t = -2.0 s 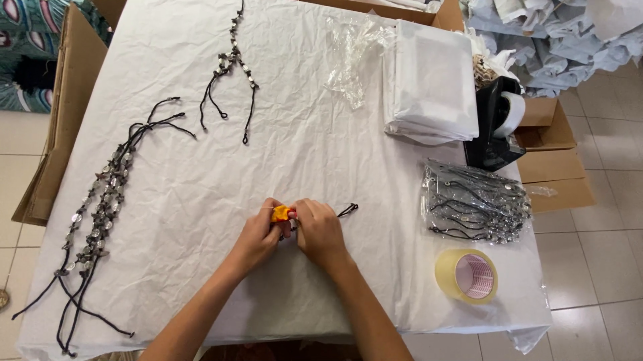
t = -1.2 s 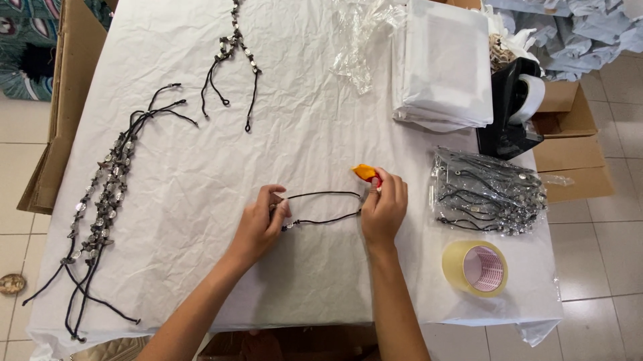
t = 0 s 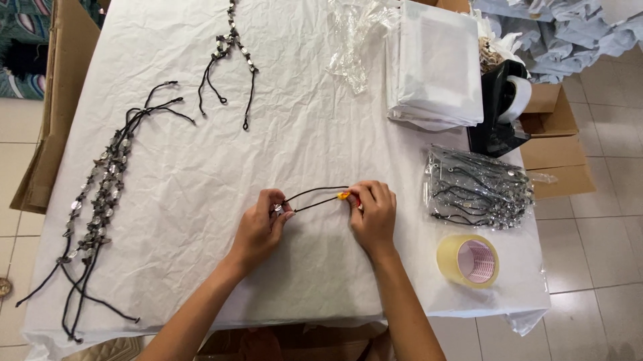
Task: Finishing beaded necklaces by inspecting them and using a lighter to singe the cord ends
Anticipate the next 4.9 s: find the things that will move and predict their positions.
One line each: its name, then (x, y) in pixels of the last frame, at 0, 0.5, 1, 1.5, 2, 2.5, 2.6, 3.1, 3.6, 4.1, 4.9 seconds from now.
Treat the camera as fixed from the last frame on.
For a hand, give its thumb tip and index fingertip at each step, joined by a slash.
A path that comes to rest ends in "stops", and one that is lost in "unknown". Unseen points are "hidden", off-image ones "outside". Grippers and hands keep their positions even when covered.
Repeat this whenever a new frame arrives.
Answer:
small red, orange and green cloth: (351, 199) (374, 207) (369, 198) (374, 196) (382, 191) (376, 192) (369, 189) (305, 214) (352, 202) (375, 199) (348, 198)
black cord necklace with silver beads: (277, 209) (275, 208) (279, 211) (282, 206) (279, 201) (289, 216) (291, 216) (292, 220) (292, 225) (290, 226) (286, 228)
left hand: (291, 214)/(284, 201) (288, 215)/(285, 199) (290, 216)/(289, 204) (292, 223)/(290, 199) (297, 222)/(295, 217) (295, 221)/(297, 216) (296, 222)/(297, 218) (295, 220)/(291, 224) stops
right hand: (346, 194)/(348, 196) (374, 189)/(371, 190) (357, 188)/(356, 185) (360, 185)/(357, 178) (368, 180)/(368, 178) (383, 186)/(371, 176) (367, 196)/(367, 174) (305, 219)/(303, 207) (351, 206)/(350, 197) (372, 203)/(384, 189) (346, 201)/(347, 192)

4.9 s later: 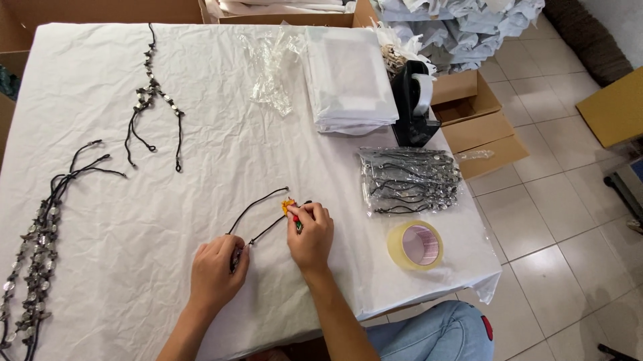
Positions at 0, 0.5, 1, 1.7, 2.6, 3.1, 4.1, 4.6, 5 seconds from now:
small red, orange and green cloth: (292, 212) (306, 202) (260, 228) (282, 213) (300, 203) (321, 201) (270, 228) (308, 202) (312, 201)
black cord necklace with silver beads: (236, 255) (235, 254) (242, 243) (231, 248) (233, 249) (231, 251) (242, 245) (236, 247) (235, 249)
left hand: (246, 249)/(241, 251) (245, 249)/(240, 252) (241, 246)/(244, 244) (242, 246)/(239, 240) (247, 245)/(244, 241) (244, 243)/(239, 240) (248, 243)/(248, 242) stops
right hand: (291, 215)/(289, 206) (305, 201)/(304, 192) (265, 230)/(260, 228) (285, 211)/(280, 212) (303, 201)/(298, 199) (322, 195)/(317, 189) (276, 221)/(269, 225) (313, 207)/(306, 202) (316, 200)/(312, 201)

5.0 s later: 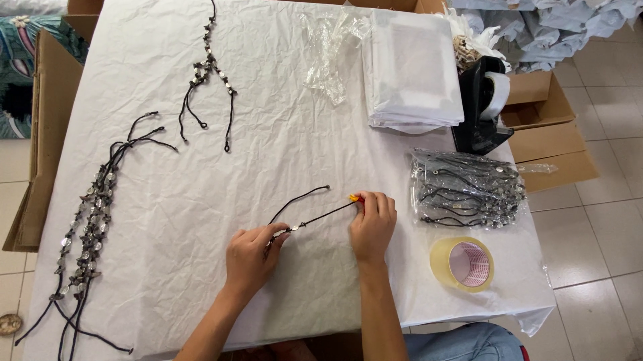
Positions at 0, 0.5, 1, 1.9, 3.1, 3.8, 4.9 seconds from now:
small red, orange and green cloth: (357, 199) (294, 228) (296, 232) (308, 228) (295, 237) (317, 229) (321, 217)
black cord necklace with silver beads: (273, 238) (273, 236) (276, 239) (274, 239) (272, 240) (274, 236) (288, 238)
right hand: (361, 198)/(356, 199) (289, 232)/(291, 221) (291, 234)/(301, 235) (313, 229)/(309, 200) (289, 234)/(289, 228) (310, 216)/(308, 215) (311, 211)/(321, 221)

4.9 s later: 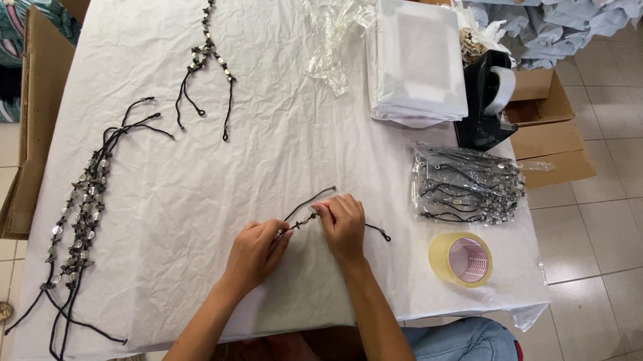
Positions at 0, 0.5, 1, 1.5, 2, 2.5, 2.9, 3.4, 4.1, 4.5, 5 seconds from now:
small red, orange and green cloth: (320, 210) (312, 222) (302, 237) (319, 227) (325, 221) (325, 216) (324, 212) (337, 217) (312, 215) (297, 213) (306, 204)
black cord necklace with silver beads: (286, 231) (282, 232) (283, 230) (290, 231) (286, 223) (285, 225) (290, 218) (297, 211) (289, 216) (295, 212) (294, 208)
left hand: (290, 234)/(288, 230) (290, 231)/(290, 228) (289, 232)/(285, 225) (289, 234)/(282, 236) (278, 237)/(273, 228) (268, 226)/(264, 231) (274, 230)/(267, 235) (279, 224)/(274, 225) (273, 222)/(275, 219) stops
right hand: (309, 204)/(320, 214) (308, 211)/(306, 203) (292, 233)/(302, 234) (298, 223)/(320, 233) (326, 204)/(324, 217) (307, 203)/(320, 214) (319, 192)/(325, 203) (340, 183)/(337, 196) (282, 222)/(290, 223) (290, 219)/(284, 212) (317, 201)/(298, 179)

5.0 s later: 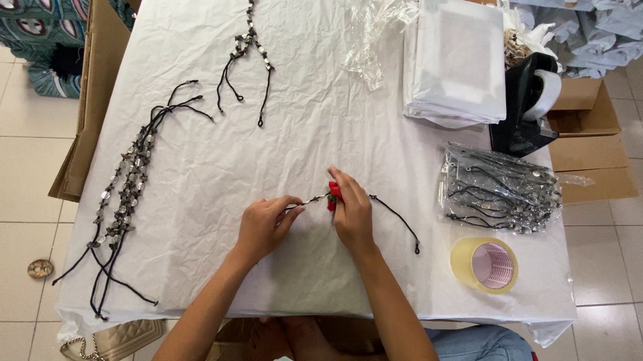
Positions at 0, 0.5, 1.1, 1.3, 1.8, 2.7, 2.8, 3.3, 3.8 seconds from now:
small red, orange and green cloth: (334, 195) (351, 186) (309, 195) (315, 199) (325, 208) (314, 193) (321, 189) (377, 169) (357, 100)
black cord necklace with silver beads: (321, 198) (325, 188) (327, 197) (333, 200) (329, 202) (315, 211) (310, 223) (273, 239) (222, 213)
left hand: (300, 208)/(301, 202) (297, 207)/(299, 199) (298, 209)/(305, 201) (297, 212)/(299, 204) (290, 205)/(290, 211) (285, 198)/(301, 186) (290, 202)/(319, 206) (283, 237)/(285, 247) (168, 262)/(182, 268)
right hand: (344, 193)/(328, 170) (362, 185)/(356, 164) (308, 205)/(309, 201) (313, 203)/(318, 201) (314, 201)/(327, 207) (319, 196)/(317, 186) (319, 185)/(317, 188) (373, 165)/(375, 163) (351, 96)/(360, 88)

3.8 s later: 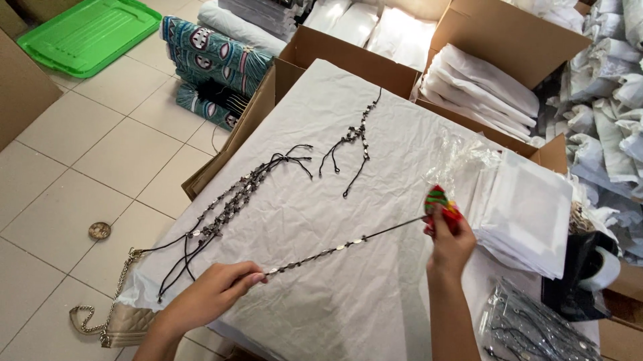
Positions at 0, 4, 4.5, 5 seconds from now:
small red, orange and green cloth: (441, 212) (428, 296) (440, 304) (409, 273)
black cord necklace with silver beads: (314, 257) (252, 226) stops
black cord necklace with silver beads: (352, 134) (355, 262) (354, 257) (348, 259)
left hand: (261, 278)/(264, 287) outside (394, 279)/(399, 272) (388, 279)/(391, 271)
right hand: (438, 207)/(446, 203) (437, 284)/(436, 283) (436, 295)/(425, 300) (406, 282)/(415, 261)

